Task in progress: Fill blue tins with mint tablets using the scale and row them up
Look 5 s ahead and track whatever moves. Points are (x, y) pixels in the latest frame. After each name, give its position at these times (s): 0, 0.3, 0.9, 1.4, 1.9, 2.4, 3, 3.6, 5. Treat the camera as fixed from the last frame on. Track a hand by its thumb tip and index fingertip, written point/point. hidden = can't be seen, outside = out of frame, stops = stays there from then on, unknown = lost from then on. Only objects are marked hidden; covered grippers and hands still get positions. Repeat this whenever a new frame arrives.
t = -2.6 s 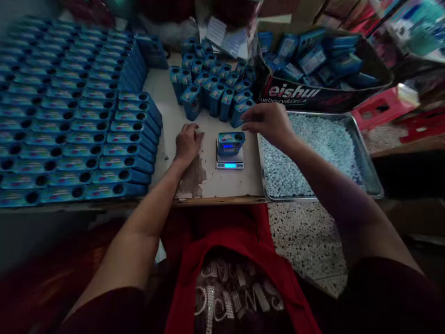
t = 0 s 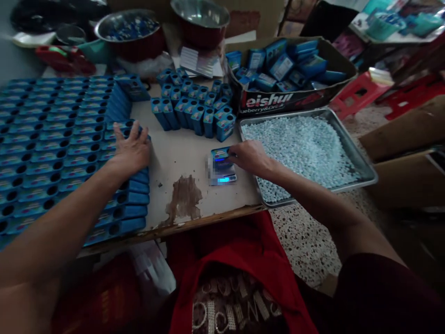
blue mint tin: (222, 159) (225, 158) (225, 158) (225, 158) (225, 158) (224, 157) (260, 145) (225, 157) (222, 156)
left hand: (157, 152)/(163, 146) (176, 147)/(168, 143) (192, 145)/(188, 140) (194, 144)/(192, 143) (195, 142)/(191, 140) (224, 166)/(214, 146) (253, 143)/(262, 144) (225, 163)/(212, 153) (204, 160)/(198, 153)
right hand: (229, 157)/(231, 156) (266, 164)/(255, 150) (268, 162)/(264, 161) (273, 152)/(270, 151) (268, 151)/(265, 150) (269, 152)/(266, 149) (266, 135)/(262, 142) (247, 140)/(245, 141) (228, 146)/(232, 145)

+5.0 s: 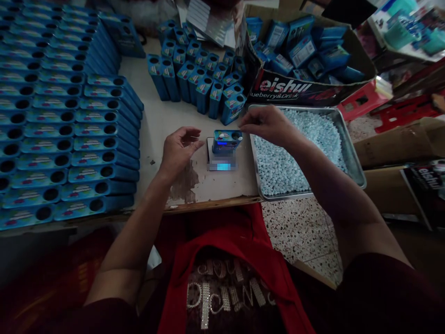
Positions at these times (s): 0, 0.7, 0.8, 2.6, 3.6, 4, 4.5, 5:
blue mint tin: (227, 140) (228, 141) (228, 141) (226, 140) (232, 134) (237, 130) (236, 134) (234, 136)
left hand: (206, 141)/(199, 133) (226, 135)/(219, 133) (226, 134)/(219, 133) (218, 149)/(207, 127) (230, 139)/(229, 128) (225, 131)/(236, 124) (221, 135)/(233, 126) (221, 138)/(231, 127)

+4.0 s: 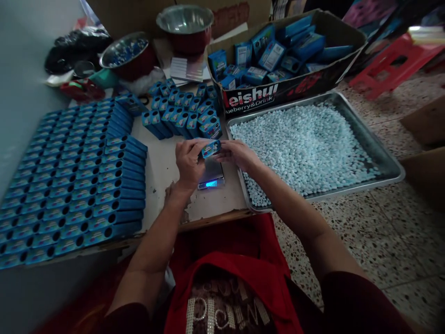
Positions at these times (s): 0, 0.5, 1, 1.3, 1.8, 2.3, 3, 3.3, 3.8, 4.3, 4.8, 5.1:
blue mint tin: (210, 149) (212, 153) (213, 154) (209, 155) (133, 123) (125, 130) (125, 131) (123, 132) (120, 133) stops
blue mint tin: (151, 125) (151, 125) (151, 125) (151, 125) (151, 125) (151, 125) (158, 148) (200, 160) (202, 164) stops
left hand: (203, 152)/(211, 144) (201, 156)/(210, 146) (205, 159)/(211, 147) (212, 157)/(208, 148) (150, 125)/(129, 115) (128, 131)/(126, 124) (145, 142)/(138, 124) (148, 142)/(140, 128) (169, 146)/(160, 130) (186, 167)/(182, 154) (192, 177)/(190, 157) (196, 179)/(195, 163)
right hand: (218, 146)/(218, 147) (219, 155)/(217, 151) (219, 153)/(214, 151) (215, 149)/(219, 146) (242, 134)/(247, 135) (158, 121)/(161, 119) (168, 149)/(165, 142) (206, 161)/(212, 158) (257, 159)/(254, 150) (273, 149)/(268, 148) (228, 152)/(231, 149) (209, 156)/(205, 158)

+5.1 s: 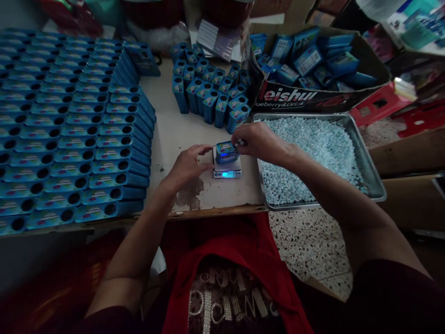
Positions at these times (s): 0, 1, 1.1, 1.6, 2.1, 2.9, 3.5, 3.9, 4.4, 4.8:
left hand: (214, 166)/(214, 148) (214, 158)/(211, 140) (209, 158)/(206, 140) (216, 161)/(211, 137) (205, 162)/(203, 139) (205, 157)/(202, 138) (210, 160)/(206, 141) (201, 163)/(199, 145) (198, 161)/(195, 142) (207, 157)/(201, 139)
right hand: (239, 145)/(232, 146) (282, 168)/(276, 165) (288, 161)/(283, 161) (271, 147)/(275, 145) (239, 142)/(233, 145) (278, 165)/(275, 158) (264, 151)/(268, 146) (240, 144)/(232, 144) (268, 153)/(264, 146) (283, 162)/(279, 160)

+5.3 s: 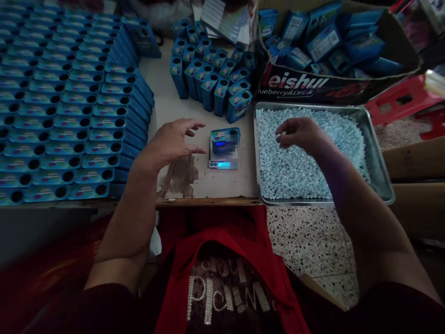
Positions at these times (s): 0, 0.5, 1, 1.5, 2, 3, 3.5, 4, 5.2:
blue mint tin: (225, 140) (225, 140) (225, 140) (227, 139) (224, 139) (137, 29) hidden hidden hidden
blue mint tin: (238, 106) (238, 106) (238, 106) (238, 106) (238, 106) (239, 104) (225, 134) (225, 139) (225, 139)
left hand: (209, 152)/(206, 126) (204, 152)/(204, 130) (213, 137)/(209, 128) (221, 138)/(213, 137) (231, 135)/(230, 123) (165, 76)/(163, 57) (167, 103)/(172, 79) (184, 165)/(191, 145) (216, 151)/(213, 127)
right hand: (270, 142)/(276, 135) (232, 139)/(231, 131) (256, 121)/(261, 117) (271, 125)/(274, 121) (271, 127)/(273, 123) (250, 104)/(247, 100) (233, 134)/(236, 140) (274, 157)/(270, 146) (271, 152)/(269, 150)

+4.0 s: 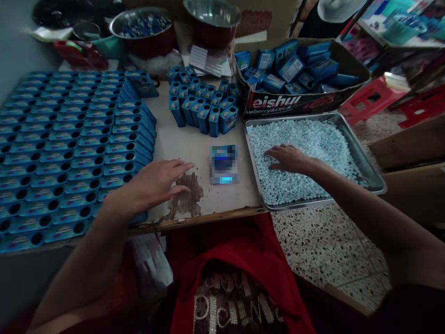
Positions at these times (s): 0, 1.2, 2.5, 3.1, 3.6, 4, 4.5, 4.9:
blue mint tin: (223, 157) (223, 157) (229, 148) (225, 160) (225, 159) (228, 158) (234, 154) (222, 160)
left hand: (190, 185)/(194, 166) (217, 168)/(211, 147) (233, 153)/(224, 142) (220, 167)/(211, 148) (228, 165)/(219, 152) (228, 168)/(220, 153) (232, 162)/(224, 152) (224, 169)/(215, 152)
right hand: (270, 165)/(265, 156) (266, 162)/(264, 160) (268, 156)/(268, 151) (245, 154)/(246, 147) (246, 148)/(251, 145) (265, 149)/(266, 150) (270, 159)/(270, 159) (247, 160)/(249, 157)

